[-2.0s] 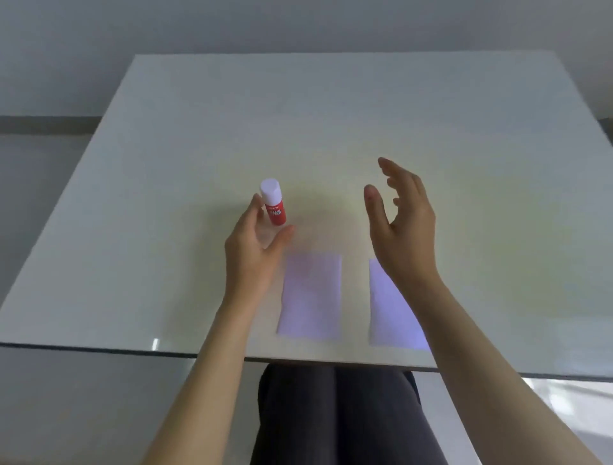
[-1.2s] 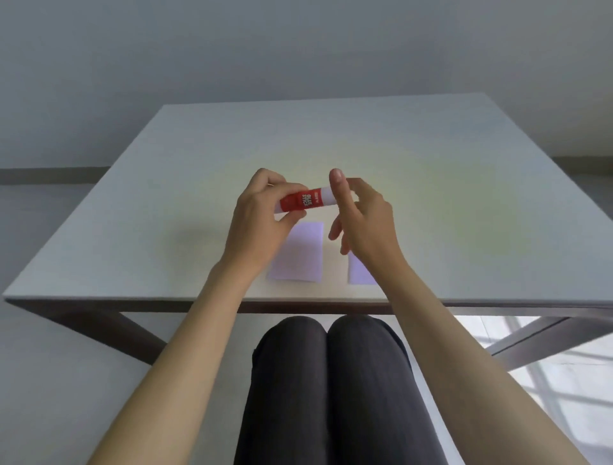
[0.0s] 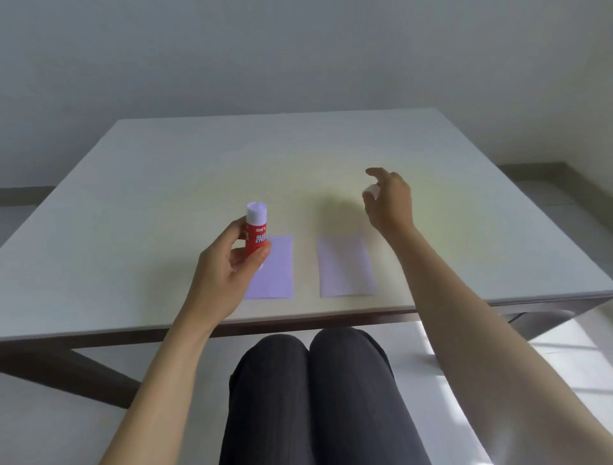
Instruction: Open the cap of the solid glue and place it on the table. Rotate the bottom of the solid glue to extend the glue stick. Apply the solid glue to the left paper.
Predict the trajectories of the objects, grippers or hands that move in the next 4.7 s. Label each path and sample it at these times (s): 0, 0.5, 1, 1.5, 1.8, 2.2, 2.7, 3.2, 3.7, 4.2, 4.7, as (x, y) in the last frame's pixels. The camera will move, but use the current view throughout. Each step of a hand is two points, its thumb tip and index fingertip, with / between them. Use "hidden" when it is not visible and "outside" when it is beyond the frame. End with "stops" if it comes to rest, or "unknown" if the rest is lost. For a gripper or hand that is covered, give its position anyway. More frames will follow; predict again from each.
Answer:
red and white glue stick: (257, 235) (257, 226) (266, 231) (266, 238) (259, 237) (263, 238) (273, 242) (292, 239) (290, 229) (255, 260) (270, 264)
left hand: (269, 244)/(268, 222) (270, 222)/(262, 213) (275, 221)/(272, 224) (272, 228)/(280, 228) (260, 230)/(275, 224) (262, 231)/(280, 222) (274, 238)/(291, 228) (295, 244)/(299, 212) (253, 283)/(260, 231) (256, 269)/(239, 210) unknown
right hand: (375, 192)/(369, 174) (325, 204)/(338, 173) (288, 247)/(281, 257) (299, 239)/(278, 269) (283, 250)/(279, 246) (286, 247)/(271, 263) (302, 256)/(280, 268) (311, 243)/(293, 250) (288, 214)/(290, 229) (241, 261)/(247, 273) (253, 264)/(250, 270)

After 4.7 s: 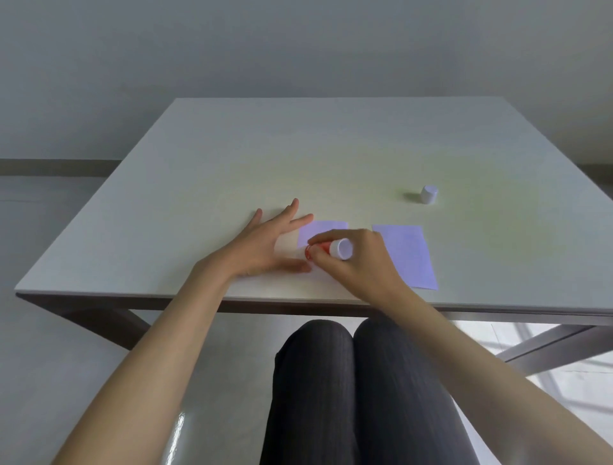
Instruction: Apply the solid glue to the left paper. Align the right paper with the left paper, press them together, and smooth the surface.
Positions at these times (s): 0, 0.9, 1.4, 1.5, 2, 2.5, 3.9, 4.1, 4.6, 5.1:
red and white glue stick: (329, 249) (348, 260) (358, 243) (364, 222) (348, 220) (356, 220) (280, 182) stops
paper slip with printed side: (319, 240) (319, 240) (319, 240) (319, 240) (319, 240) (319, 240) (386, 235) (408, 203) (414, 213) (417, 244)
right hand: (313, 248)/(309, 253) (331, 259)/(327, 259) (345, 243)/(339, 247) (355, 216)/(349, 224) (337, 214)/(342, 210) (364, 215)/(347, 219) (393, 207)/(386, 212) (448, 191)/(444, 189) (444, 224)/(438, 221) (435, 252)/(439, 263)

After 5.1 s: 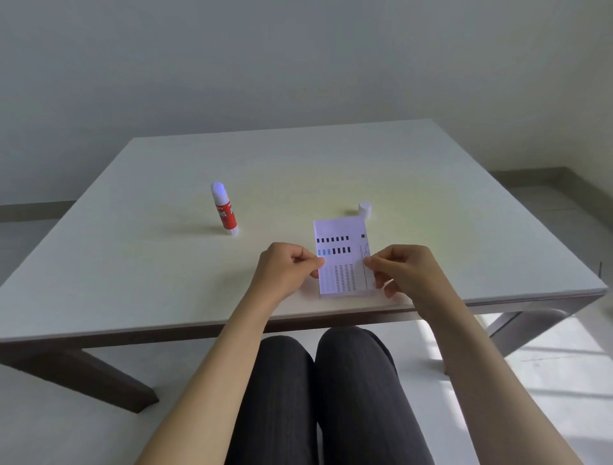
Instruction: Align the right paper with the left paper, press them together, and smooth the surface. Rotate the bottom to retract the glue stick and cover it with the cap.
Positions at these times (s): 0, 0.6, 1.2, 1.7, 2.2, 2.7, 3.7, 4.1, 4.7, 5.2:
paper slip with printed side: (343, 255) (345, 262) (340, 268) (321, 267) (297, 264) stops
left hand: (320, 258)/(322, 266) (322, 262)/(320, 272) (321, 264)/(309, 255) (314, 285)/(306, 242) (289, 287)/(285, 242) (288, 287)/(287, 241) (287, 287)/(287, 241) (286, 288)/(287, 241) (264, 249)/(263, 222) (227, 204)/(230, 219)
right hand: (366, 261)/(369, 270) (369, 269)/(370, 277) (363, 271)/(365, 258) (337, 265)/(336, 255) (306, 268)/(312, 239) (274, 304)/(270, 260) (295, 290)/(297, 247) (303, 263)/(309, 225) (307, 271)/(308, 229) (314, 256)/(321, 219)

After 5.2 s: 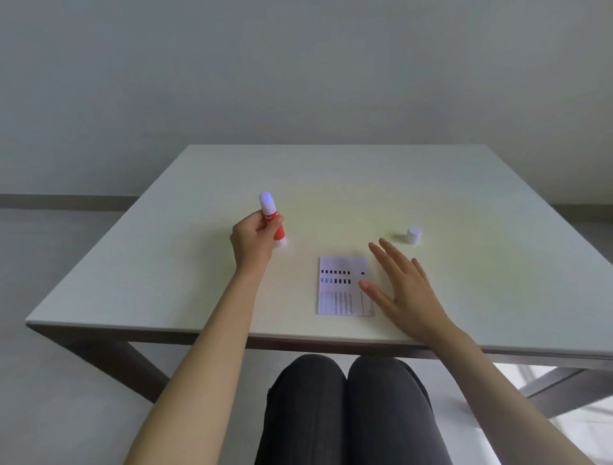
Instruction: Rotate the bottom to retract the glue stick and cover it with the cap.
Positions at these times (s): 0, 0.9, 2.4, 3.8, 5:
red and white glue stick: (273, 221) (331, 213) (302, 209) (322, 230) (277, 223)
small white glue cap: (413, 235) (413, 235) (413, 235) (345, 229) (276, 206)
left hand: (277, 217)/(278, 232) (334, 204)/(340, 205) (312, 199)/(305, 201) (334, 239)/(330, 224) (293, 224)/(273, 221)
right hand: (361, 280)/(370, 241) (365, 224)/(326, 254) (332, 259)/(353, 234) (346, 221)/(342, 230) (361, 234)/(353, 250)

